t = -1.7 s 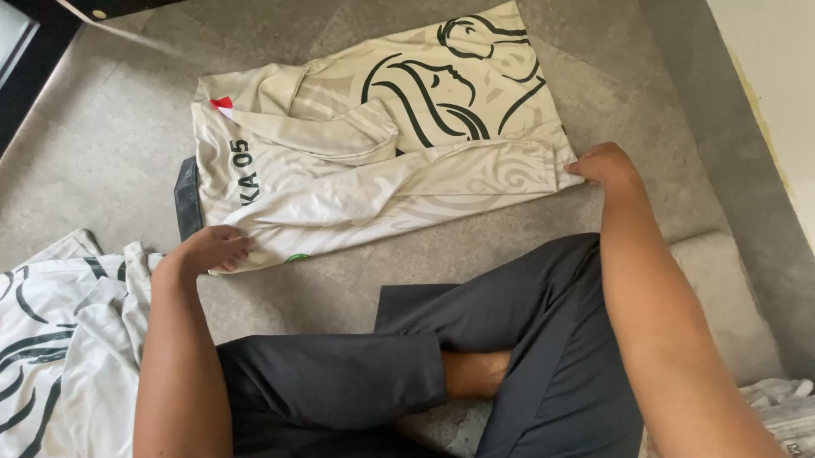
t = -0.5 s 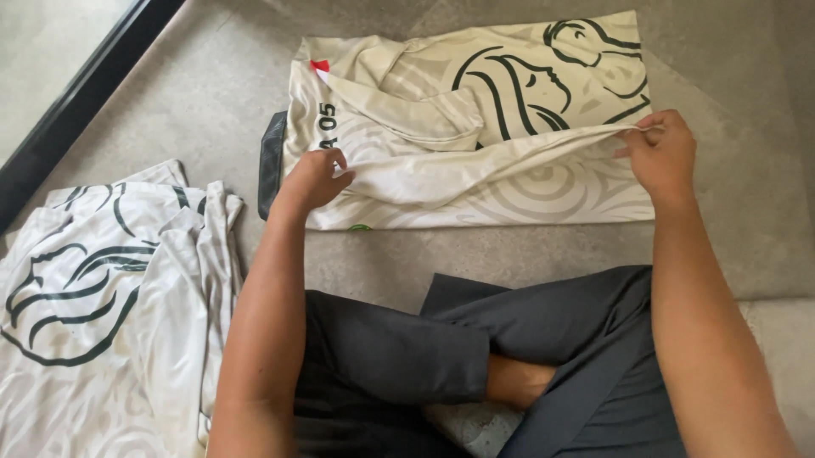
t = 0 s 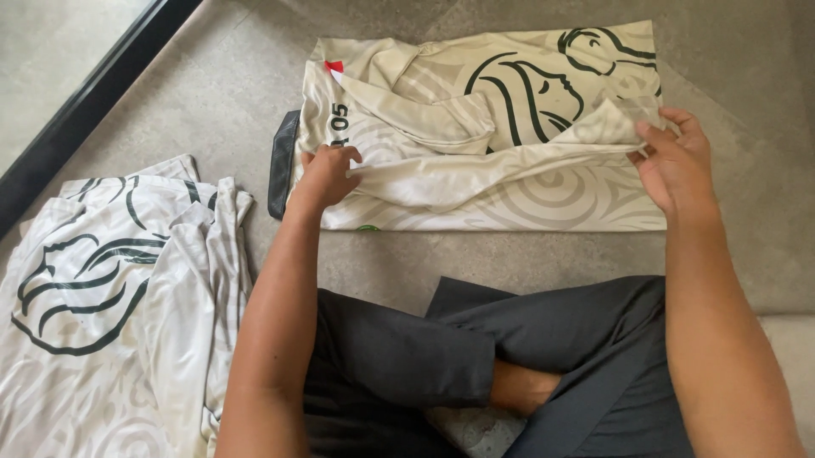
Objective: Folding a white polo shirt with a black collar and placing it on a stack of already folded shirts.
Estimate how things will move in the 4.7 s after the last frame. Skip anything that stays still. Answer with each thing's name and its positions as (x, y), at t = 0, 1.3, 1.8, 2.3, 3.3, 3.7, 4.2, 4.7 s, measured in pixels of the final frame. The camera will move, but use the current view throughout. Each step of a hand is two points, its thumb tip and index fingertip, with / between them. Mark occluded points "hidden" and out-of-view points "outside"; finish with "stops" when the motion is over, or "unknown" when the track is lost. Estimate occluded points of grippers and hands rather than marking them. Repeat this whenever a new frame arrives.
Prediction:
left hand: (353, 181)/(357, 167) (362, 187)/(360, 174) (377, 180)/(366, 177) (383, 190)/(372, 182) (361, 214)/(354, 208) (324, 211)/(323, 185) (306, 209)/(313, 204) (296, 211)/(301, 192)
right hand: (645, 130)/(665, 113) (653, 131)/(658, 117) (657, 158)/(640, 156) (645, 134)/(661, 138) (658, 177)/(645, 153) (655, 191)/(648, 175) (662, 188)/(656, 168) (664, 194)/(656, 182)

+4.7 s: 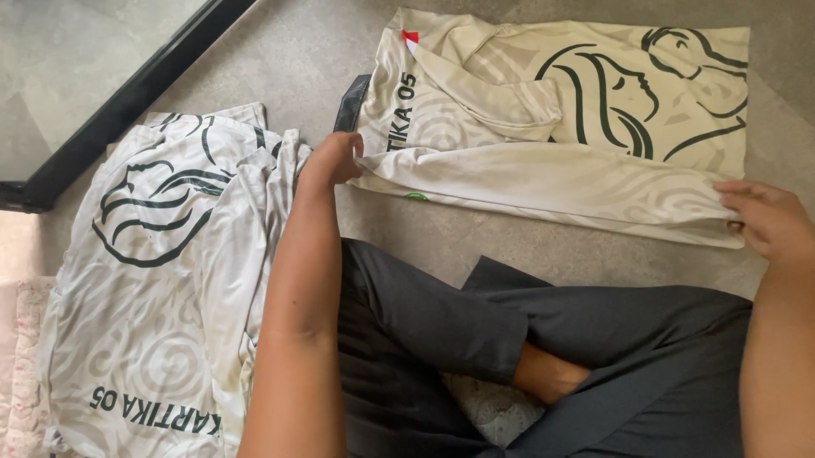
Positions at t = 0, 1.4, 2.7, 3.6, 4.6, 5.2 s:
white polo shirt with black collar: (548, 127) (534, 121) (519, 122) (524, 119) (519, 139) (520, 126)
left hand: (351, 175)/(358, 157) (373, 179)/(378, 176) (440, 151)/(444, 143) (481, 163)/(480, 145) (355, 204)/(362, 191) (351, 183)/(355, 166)
right hand: (728, 203)/(721, 191) (735, 202)/(720, 188) (600, 164)/(603, 161) (605, 165)/(607, 162) (683, 208)/(706, 203) (704, 205)/(724, 203)

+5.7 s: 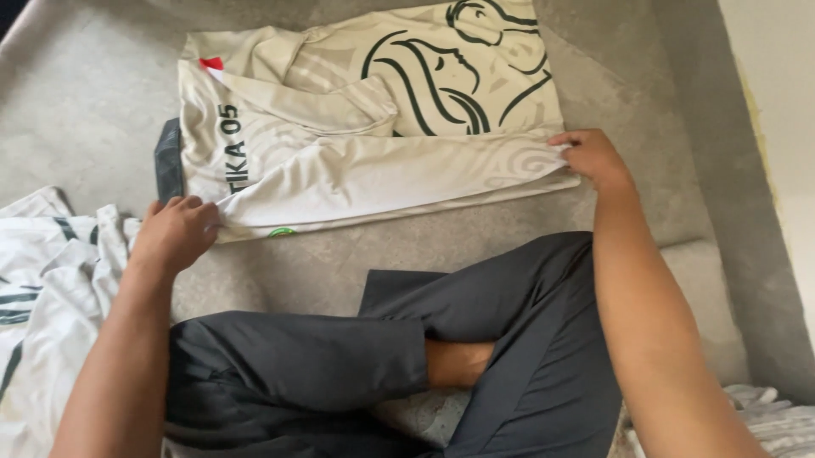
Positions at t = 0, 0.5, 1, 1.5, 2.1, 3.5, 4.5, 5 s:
white polo shirt with black collar: (369, 125) (376, 125) (395, 134) (380, 141) (372, 133) (375, 121) (383, 139) (385, 137)
left hand: (208, 233)/(212, 219) (210, 241)/(216, 223) (202, 236)/(202, 227) (208, 233)/(223, 226) (343, 217)/(341, 173) (387, 204)/(357, 143) (350, 221)/(352, 174) (216, 251)/(215, 218)
right hand: (568, 159)/(550, 146) (574, 155)/(561, 140) (443, 213)/(441, 200) (432, 221)/(433, 216) (402, 204)/(388, 175) (523, 163)/(532, 120) (364, 217)/(362, 170) (362, 217)/(361, 170)

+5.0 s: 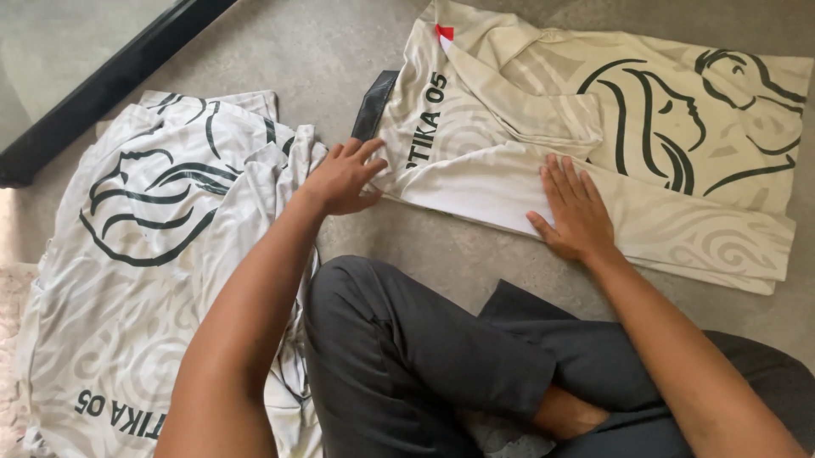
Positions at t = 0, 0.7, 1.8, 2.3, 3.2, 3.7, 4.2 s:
white polo shirt with black collar: (591, 146) (582, 136) (580, 134) (574, 132) (584, 131) (595, 130) (599, 138)
left hand: (376, 195)/(385, 165) (409, 171)/(401, 164) (488, 148)/(491, 123) (489, 183)/(497, 158) (471, 194)/(498, 151) (543, 191)/(530, 134) (545, 201)/(535, 139)
right hand: (528, 217)/(544, 170) (533, 209)/(546, 164) (532, 140)/(534, 121) (514, 189)/(529, 146) (522, 193)/(537, 146) (532, 195)/(535, 147) (603, 220)/(606, 173)

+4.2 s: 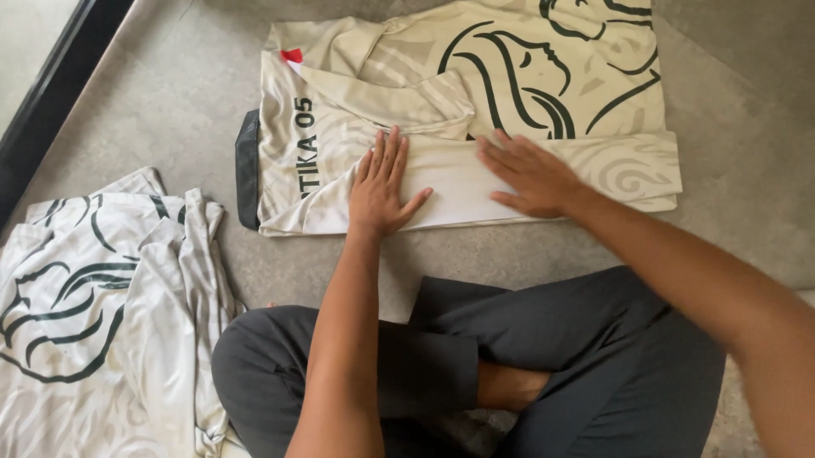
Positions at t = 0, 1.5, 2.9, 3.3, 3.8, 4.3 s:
white polo shirt with black collar: (461, 121) (465, 120) (468, 105) (462, 102) (461, 102) (470, 130)
left hand: (432, 193)/(405, 138) (443, 190)/(433, 143) (326, 213)/(314, 197) (352, 217)/(358, 186) (357, 205)/(365, 196) (386, 240)/(387, 216)
right hand: (493, 194)/(482, 151) (500, 187)/(490, 140) (504, 233)/(495, 195) (517, 210)/(514, 187) (520, 204)/(519, 203) (513, 231)/(514, 217)

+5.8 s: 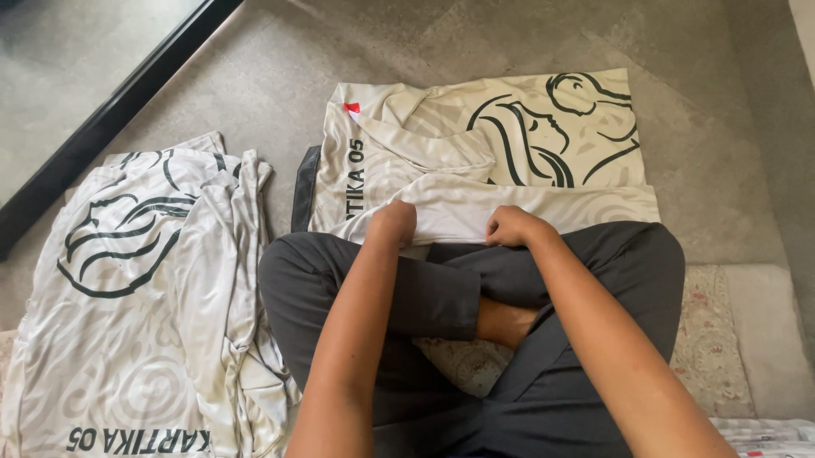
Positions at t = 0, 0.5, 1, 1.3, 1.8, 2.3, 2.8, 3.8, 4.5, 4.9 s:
white polo shirt with black collar: (476, 165) (470, 159) (467, 161) (468, 153) (467, 167) (463, 158) (468, 177) (484, 205) (478, 203) (482, 210)
left hand: (403, 241)/(404, 230) (413, 201)/(413, 188) (406, 158)/(409, 150) (388, 120)/(388, 113) (404, 157)/(397, 144) (372, 123)/(371, 112) (369, 141)/(362, 119) (372, 209)/(376, 185) (374, 165)/(362, 161) (357, 151)/(349, 148)
right hand: (484, 240)/(489, 243) (481, 203)/(488, 205) (496, 143)/(495, 140) (491, 134)/(488, 131) (492, 133)/(488, 129) (502, 121)/(500, 119) (580, 107)/(577, 95) (620, 183)/(621, 176) (600, 166)/(607, 169) (607, 159)/(602, 143)

